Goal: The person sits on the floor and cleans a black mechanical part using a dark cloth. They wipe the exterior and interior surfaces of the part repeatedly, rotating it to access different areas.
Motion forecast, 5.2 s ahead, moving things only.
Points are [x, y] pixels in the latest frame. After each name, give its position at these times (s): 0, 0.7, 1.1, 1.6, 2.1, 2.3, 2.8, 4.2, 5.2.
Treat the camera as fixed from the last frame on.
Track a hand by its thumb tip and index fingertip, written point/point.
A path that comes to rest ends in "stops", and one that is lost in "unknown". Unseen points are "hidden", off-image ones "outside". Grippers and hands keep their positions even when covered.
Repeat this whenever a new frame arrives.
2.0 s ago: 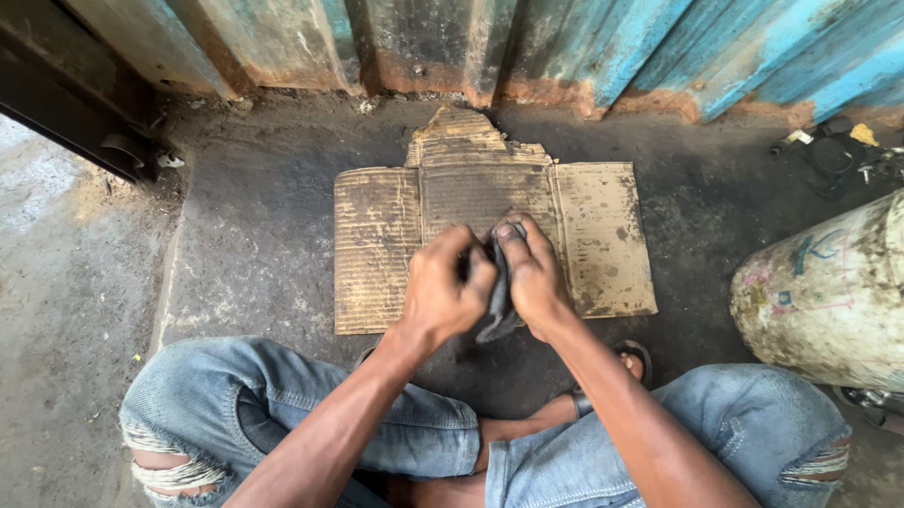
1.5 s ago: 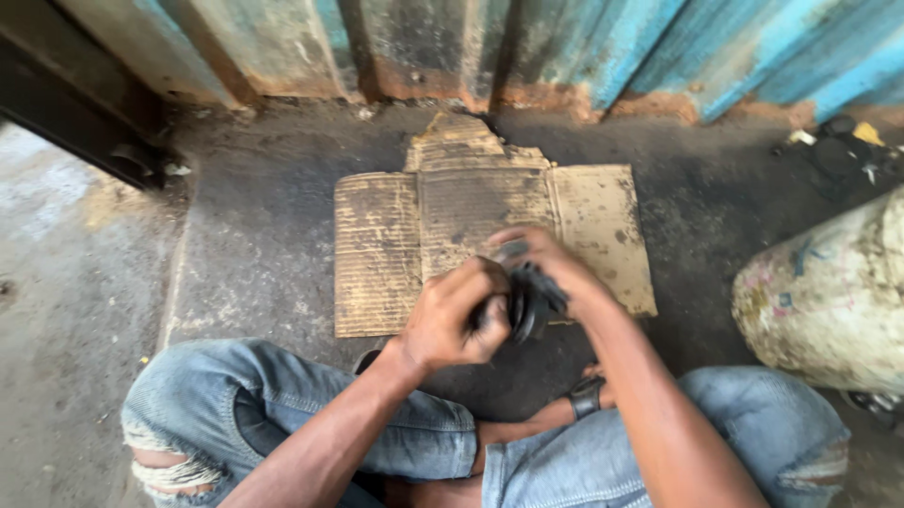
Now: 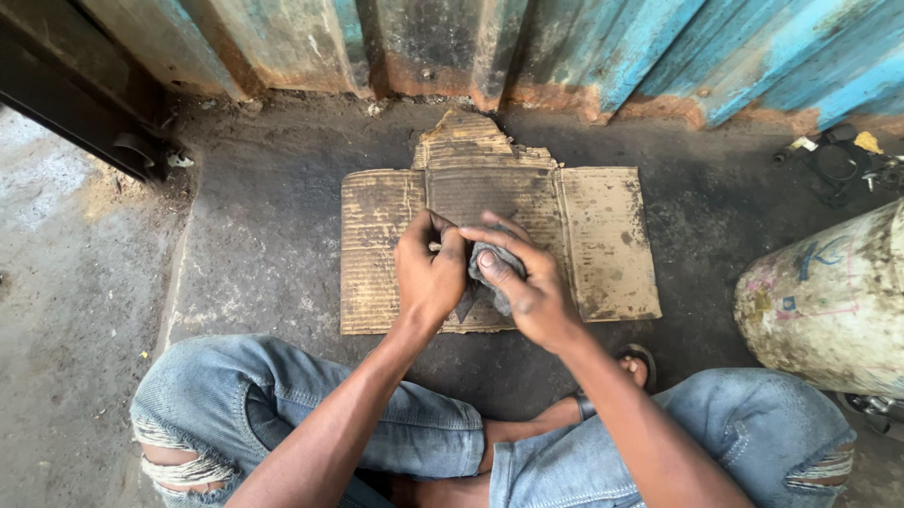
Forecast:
black ribbed rubber boot: [466, 258] [487, 247] [491, 263] [518, 298] [471, 254] [471, 262] [510, 286] [484, 253] [464, 251]
dark gray cloth: [490, 274] [521, 260] [517, 268] [541, 262] [485, 269] [488, 266] [532, 259] [561, 235] [533, 251]
left hand: [449, 232]/[451, 239] [501, 237]/[488, 214] [492, 237]/[493, 238] [505, 281]/[510, 266] [455, 220]/[470, 232] [459, 228]/[477, 244] [519, 274]/[508, 244] [469, 244]/[465, 220] [442, 249]/[452, 221]
right hand: [491, 249]/[474, 229] [518, 231]/[513, 219] [514, 243]/[498, 212] [524, 244]/[538, 198] [489, 250]/[498, 195] [494, 239]/[482, 213] [519, 231]/[521, 195] [565, 219]/[525, 208] [548, 240]/[528, 216]

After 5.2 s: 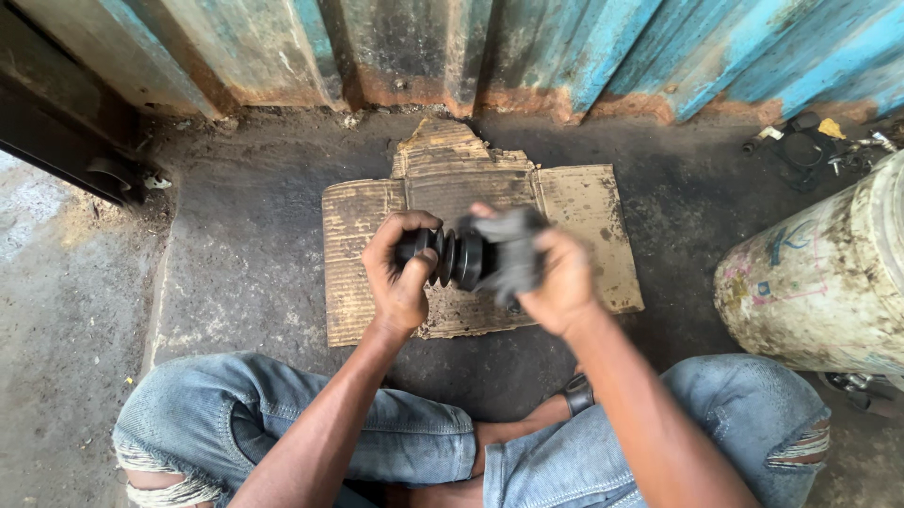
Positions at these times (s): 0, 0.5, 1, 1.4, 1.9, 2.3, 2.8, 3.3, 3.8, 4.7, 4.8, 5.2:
black ribbed rubber boot: [445, 258] [455, 278] [454, 266] [413, 241] [431, 251] [436, 258] [464, 272] [467, 261] [449, 280] [499, 302] [502, 308] [496, 293]
dark gray cloth: [511, 254] [489, 264] [490, 265] [550, 211] [543, 236] [498, 271] [515, 274] [488, 290] [470, 284] [546, 295] [544, 287] [503, 336]
left hand: [423, 258]/[431, 229] [441, 267]/[453, 251] [431, 251]/[442, 239] [382, 222]/[396, 209] [401, 232]/[415, 220] [424, 250]/[433, 238] [473, 267]/[467, 251] [454, 242]/[457, 258] [446, 243]/[458, 254] [491, 301]/[496, 280] [492, 305]/[497, 287] [475, 281]/[478, 267]
right hand: [525, 242]/[504, 221] [492, 244]/[482, 242] [511, 231]/[481, 244] [578, 191]/[553, 193] [566, 197]/[537, 201] [484, 256]/[478, 234] [512, 234]/[488, 251] [474, 260]/[493, 259] [469, 312]/[468, 279] [513, 281]/[508, 272] [508, 280]/[511, 274] [460, 319]/[455, 311]

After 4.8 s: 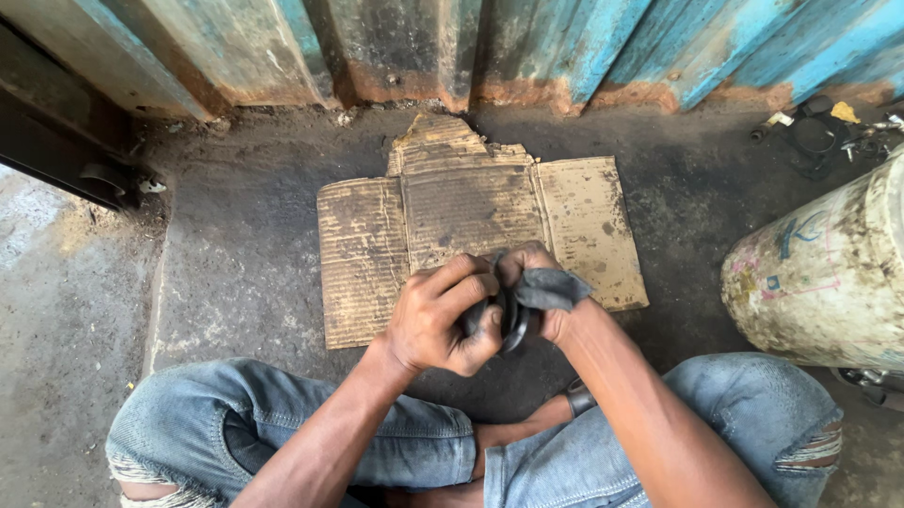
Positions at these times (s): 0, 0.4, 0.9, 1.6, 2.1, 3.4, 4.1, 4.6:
black ribbed rubber boot: [499, 313] [490, 300] [429, 247] [437, 250] [433, 249] [466, 273] [449, 273] [487, 287]
dark gray cloth: [544, 288] [504, 337] [497, 265] [561, 229] [512, 250] [499, 278] [472, 266] [502, 271]
left hand: [488, 311]/[493, 292] [467, 289]/[471, 273] [390, 218]/[404, 226] [407, 219]/[417, 229] [399, 218]/[411, 227] [460, 257]/[458, 245] [444, 235]/[454, 247] [479, 281]/[476, 262]
right hand: [507, 281]/[510, 275] [459, 321]/[454, 312] [523, 227]/[513, 225] [597, 175]/[564, 186] [521, 217]/[506, 209] [504, 262]/[479, 257] [452, 305]/[460, 282] [513, 257]/[499, 256]

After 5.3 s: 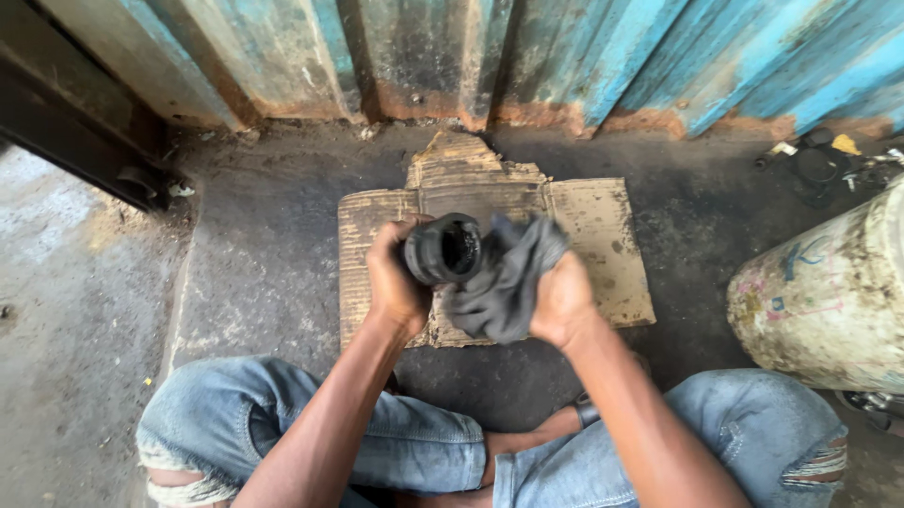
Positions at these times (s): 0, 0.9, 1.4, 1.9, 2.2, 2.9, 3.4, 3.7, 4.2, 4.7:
black ribbed rubber boot: [441, 250] [499, 300] [479, 286] [480, 295] [471, 279] [464, 281] [476, 290] [485, 299] [472, 278] [466, 290]
dark gray cloth: [508, 278] [514, 276] [505, 272] [533, 249] [552, 241] [488, 271] [498, 268] [511, 303] [584, 218] [487, 273]
left hand: [401, 229]/[431, 228] [489, 289]/[492, 267] [467, 258]/[468, 269] [466, 250]/[479, 267] [446, 237]/[443, 241] [458, 246]/[472, 267] [464, 255]/[469, 260] [493, 279]/[481, 297] [448, 244]/[464, 256] [458, 253]/[476, 270]
right hand: [555, 220]/[514, 233] [534, 263]/[497, 260] [504, 297]/[493, 268] [550, 247]/[546, 251] [569, 254]/[551, 225] [473, 302]/[482, 281] [492, 261]/[491, 248] [511, 273]/[513, 268] [632, 219]/[613, 202] [485, 301]/[484, 268]

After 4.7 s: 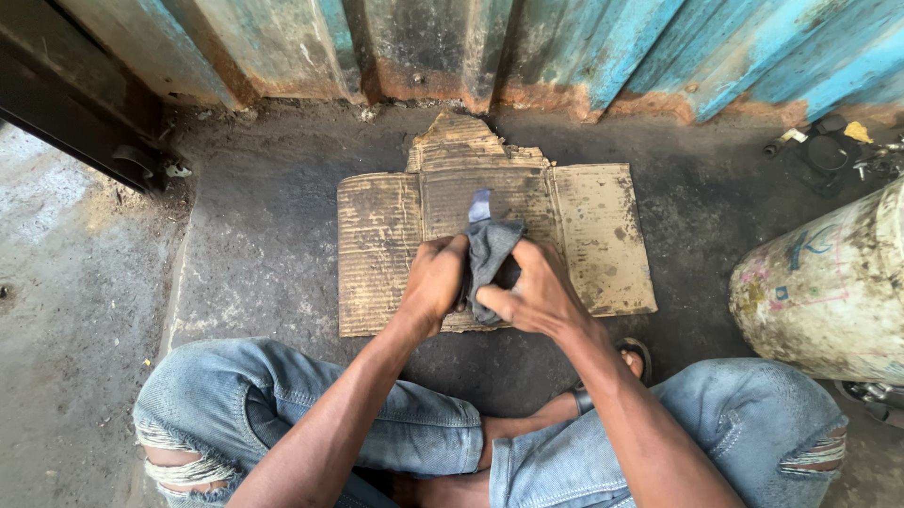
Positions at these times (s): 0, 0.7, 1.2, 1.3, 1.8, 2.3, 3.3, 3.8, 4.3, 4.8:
black ribbed rubber boot: [468, 275] [481, 273] [446, 245] [448, 240] [474, 265] [472, 263] [466, 272] [492, 280] [451, 274] [466, 257]
dark gray cloth: [490, 258] [499, 276] [556, 210] [575, 202] [541, 236] [505, 259] [494, 258] [507, 293] [548, 245] [474, 304]
left hand: [460, 238]/[478, 255] [473, 235]/[475, 244] [435, 217]/[449, 227] [426, 212]/[439, 225] [457, 219]/[468, 241] [476, 234]/[472, 259] [460, 229]/[463, 262] [495, 249]/[494, 277] [428, 205]/[456, 239] [433, 203]/[451, 198]
right hand: [487, 287]/[487, 253] [495, 247]/[496, 243] [640, 199]/[633, 201] [650, 201]/[629, 175] [545, 254]/[535, 235] [506, 254]/[500, 251] [494, 292]/[490, 278] [513, 267]/[522, 272] [608, 219]/[588, 210] [516, 258]/[511, 253]

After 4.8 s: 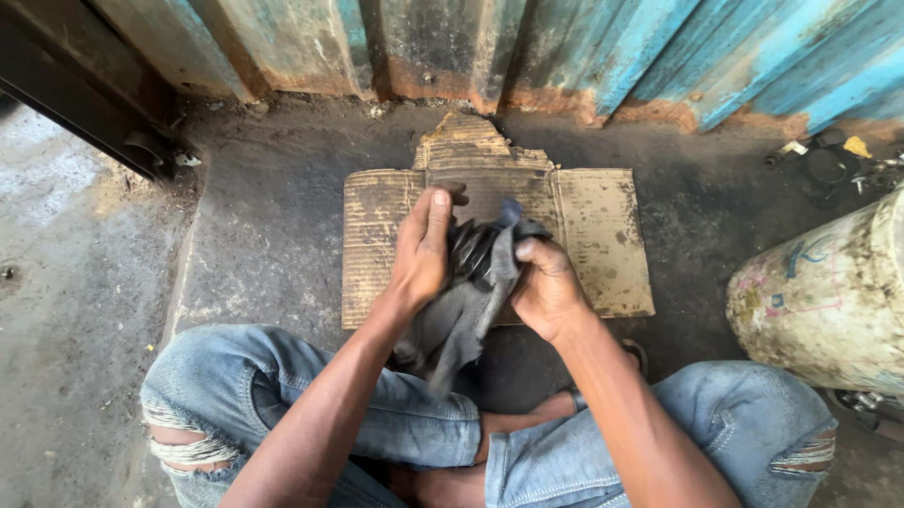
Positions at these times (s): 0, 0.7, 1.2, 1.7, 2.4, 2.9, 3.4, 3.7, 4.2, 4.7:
black ribbed rubber boot: [472, 250] [556, 194] [464, 224] [496, 289] [483, 285] [509, 271] [475, 276] [440, 291] [476, 261] [502, 263]
dark gray cloth: [477, 296] [521, 236] [518, 240] [493, 253] [499, 274] [518, 291] [490, 276] [456, 282] [495, 255] [529, 271]
left hand: [442, 195]/[460, 191] [445, 224]/[446, 206] [480, 216]/[469, 210] [486, 314]/[500, 292] [483, 322]/[491, 272] [495, 273]/[502, 250] [465, 307]/[471, 283] [426, 332]/[449, 325] [486, 304]/[465, 270] [477, 283]/[500, 241]
right hand: [520, 253]/[516, 248] [596, 225]/[603, 211] [541, 233]/[534, 228] [525, 317]/[494, 273] [511, 307]/[501, 271] [526, 277]/[538, 274] [494, 289]/[487, 263] [463, 334]/[461, 293] [504, 297]/[512, 284] [560, 245]/[537, 222]

